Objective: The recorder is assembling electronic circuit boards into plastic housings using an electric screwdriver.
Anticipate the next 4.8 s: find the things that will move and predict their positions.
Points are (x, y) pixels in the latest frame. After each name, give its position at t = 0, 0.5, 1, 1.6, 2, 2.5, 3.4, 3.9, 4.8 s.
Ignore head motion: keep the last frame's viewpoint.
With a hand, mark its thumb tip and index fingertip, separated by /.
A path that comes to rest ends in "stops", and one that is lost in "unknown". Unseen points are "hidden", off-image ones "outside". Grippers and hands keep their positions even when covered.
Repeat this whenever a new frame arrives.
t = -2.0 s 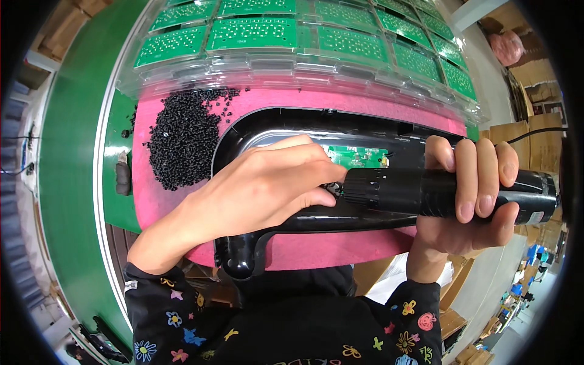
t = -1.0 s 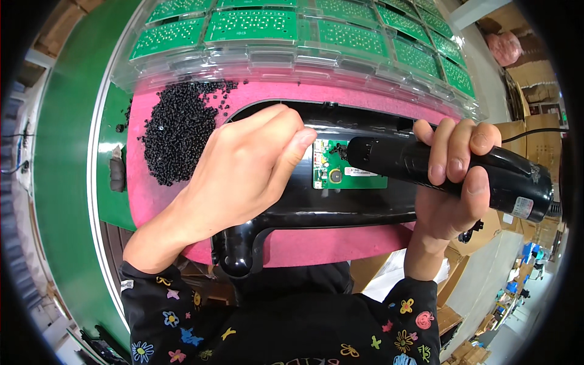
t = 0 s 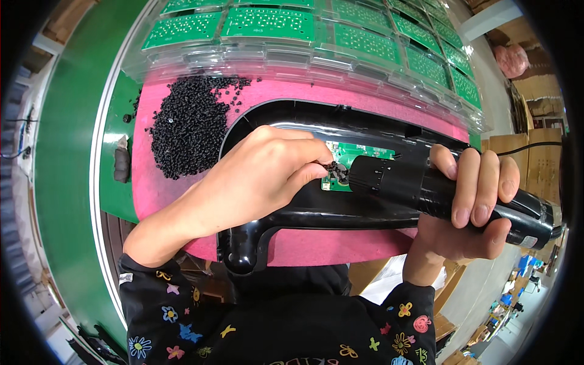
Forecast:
black electric screwdriver: (447, 195) (452, 180) (455, 144) (458, 177) (451, 216) (454, 204) (453, 201) (454, 207) (483, 195)
left hand: (325, 174)/(325, 160) (316, 162)/(317, 151) (315, 154)/(298, 151) (316, 173)/(308, 158) (324, 189)/(319, 171) (324, 179)/(316, 164) (319, 184)/(336, 158) (323, 198)/(346, 166) (310, 186)/(334, 151)
right hand: (502, 236)/(506, 195) (487, 200)/(488, 152) (423, 134)/(423, 104) (503, 196)/(499, 157) (500, 285)/(519, 236) (457, 253)/(473, 188) (485, 232)/(477, 186) (520, 242)/(515, 204) (486, 214)/(482, 175)

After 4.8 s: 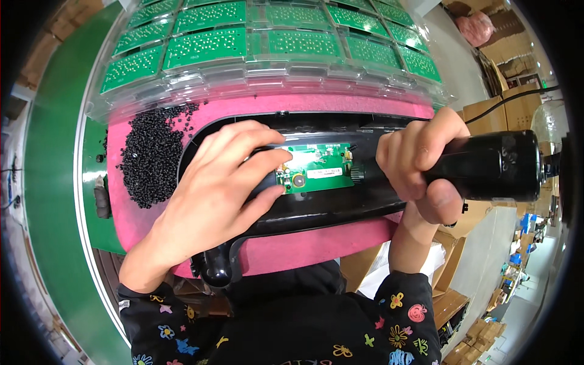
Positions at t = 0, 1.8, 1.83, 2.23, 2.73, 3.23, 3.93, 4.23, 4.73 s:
black electric screwdriver: (447, 167) (412, 97) stops
black plastic housing: (315, 175) (49, 171) (51, 153) hidden hidden hidden (50, 291) stops
green circuit board: (316, 168) (27, 172) (27, 174) hidden hidden hidden (53, 296) stops
black plastic housing: hidden (405, 323) (405, 323) (405, 323) (366, 302) (447, 326) (368, 217) (353, 195) (337, 183)
green circuit board: hidden hidden hidden hidden hidden hidden (373, 11) (373, 11) (389, 6)
white foam wrapping sheet: (383, 269) (383, 269) (383, 269) (397, 269) (399, 250) stops
left hand: (267, 192)/(282, 155) (33, 213)/(36, 205) (30, 212)/(32, 203) (18, 189)/(20, 175) (89, 176)/(106, 164) (358, 326)/(401, 296) (191, 215)/(178, 179) (254, 140)/(255, 117) (270, 142)/(271, 118)
right hand: (440, 189)/(433, 146) (402, 232)/(399, 231) (398, 230)/(400, 229) (399, 260)/(411, 267) (364, 298)/(358, 303) (438, 324)/(440, 313) (370, 214)/(366, 192) (378, 47)/(376, 27) (393, 55)/(393, 14)

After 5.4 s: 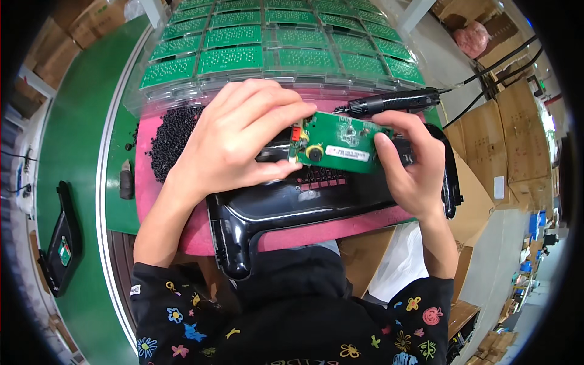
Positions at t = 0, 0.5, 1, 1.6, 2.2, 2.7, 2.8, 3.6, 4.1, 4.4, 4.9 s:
black electric screwdriver: (391, 102) (391, 102) (391, 102) (391, 102) (391, 102) (391, 102) (391, 102) (389, 74) (372, 99) (381, 110) (388, 111)
green circuit board: (339, 143) (325, 191) (319, 169) (319, 171) (316, 172) (317, 172) (318, 172) (316, 169) (312, 158) stops
left hand: (288, 158)/(307, 106) (283, 210)/(291, 166) (287, 196)/(286, 153) (285, 198)/(285, 154) (284, 198)/(283, 156) (284, 198)/(286, 155) (284, 201)/(286, 154) (301, 170)/(280, 144) (293, 156)/(282, 131) (300, 168)/(291, 149) (290, 178)/(288, 164)
right hand: (378, 136)/(377, 117) (360, 214)/(366, 174) (354, 189)/(355, 155) (354, 191)/(356, 158) (353, 190)/(355, 157) (356, 191)/(357, 154) (358, 190)/(360, 145) (396, 56)/(401, 42) (415, 72)/(388, 56) (428, 87)/(387, 61) (443, 110)/(377, 50)

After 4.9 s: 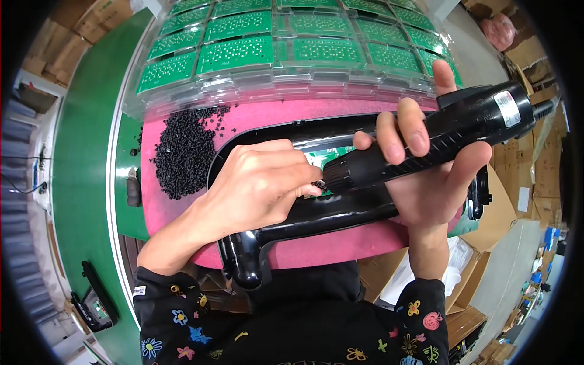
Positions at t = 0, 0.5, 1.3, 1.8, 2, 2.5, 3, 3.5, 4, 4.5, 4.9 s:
black electric screwdriver: (429, 139) (438, 143) (432, 157) (429, 170) (430, 166) (431, 171) (465, 161) (455, 129) (451, 117) (450, 171) (438, 177)
left hand: (310, 191)/(309, 179) (296, 150)/(294, 146) (312, 177)/(308, 164) (308, 182)/(307, 171) (308, 181)/(303, 166) (310, 180)/(306, 167) (315, 185)/(311, 174) (308, 182)/(304, 172) (309, 179)/(305, 174) (321, 186)/(315, 173) (326, 190)/(319, 178)
right hand: (494, 157)/(421, 53) (488, 151)/(454, 74) (501, 196)/(477, 107) (496, 231)/(483, 126) (498, 227)/(483, 123) (491, 234)/(484, 127) (475, 152)/(469, 107) (429, 116)/(432, 94) (396, 112)/(394, 84) (504, 160)/(489, 130) (497, 169)/(481, 139)

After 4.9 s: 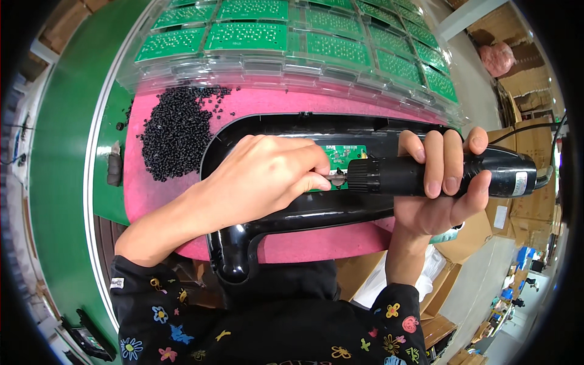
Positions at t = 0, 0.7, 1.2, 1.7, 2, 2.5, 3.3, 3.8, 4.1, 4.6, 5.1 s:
black electric screwdriver: (440, 176) (428, 195) (423, 181) (414, 174) (437, 171) (433, 172) (416, 115) (435, 170) (445, 185) (463, 148) (458, 172)
left hand: (321, 184)/(315, 171) (311, 134)/(300, 135) (307, 144)/(304, 136) (299, 152)/(316, 133) (309, 158)/(338, 128) (312, 157)/(346, 127) (287, 138)/(314, 68) (308, 162)/(339, 113) (320, 174)/(350, 128) (300, 195)/(325, 145) (303, 191)/(328, 147)
right hand: (491, 174)/(478, 148) (427, 224)/(441, 164) (330, 221)/(352, 157) (329, 211)/(348, 139) (495, 206)/(482, 143) (455, 193)/(448, 119) (321, 128)/(329, 94) (489, 174)/(466, 138) (503, 209)/(485, 159) (457, 170)/(441, 134) (433, 228)/(438, 185)

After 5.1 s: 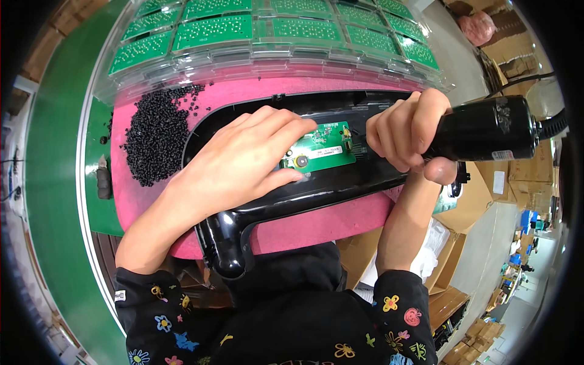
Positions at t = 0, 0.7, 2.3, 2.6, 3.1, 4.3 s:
black electric screwdriver: (447, 134) (434, 84) (405, 84) stops
black plastic housing: (322, 155) (327, 173) (54, 197) (40, 233) stops
green circuit board: (318, 148) (319, 168) (57, 202) (42, 242) stops
black plastic housing: hidden hidden (394, 302) (387, 311) (409, 282) (340, 179)
left hand: (291, 174)/(310, 127) (262, 139)/(255, 123) (52, 210)/(55, 203) (48, 149)/(40, 137) (181, 140)/(190, 129) (268, 128)/(263, 118)
right hand: (428, 192)/(426, 146) (458, 70)/(451, 67) (435, 319)/(430, 327) (385, 303)/(381, 303) (396, 303)/(393, 305) (411, 39)/(409, 31)

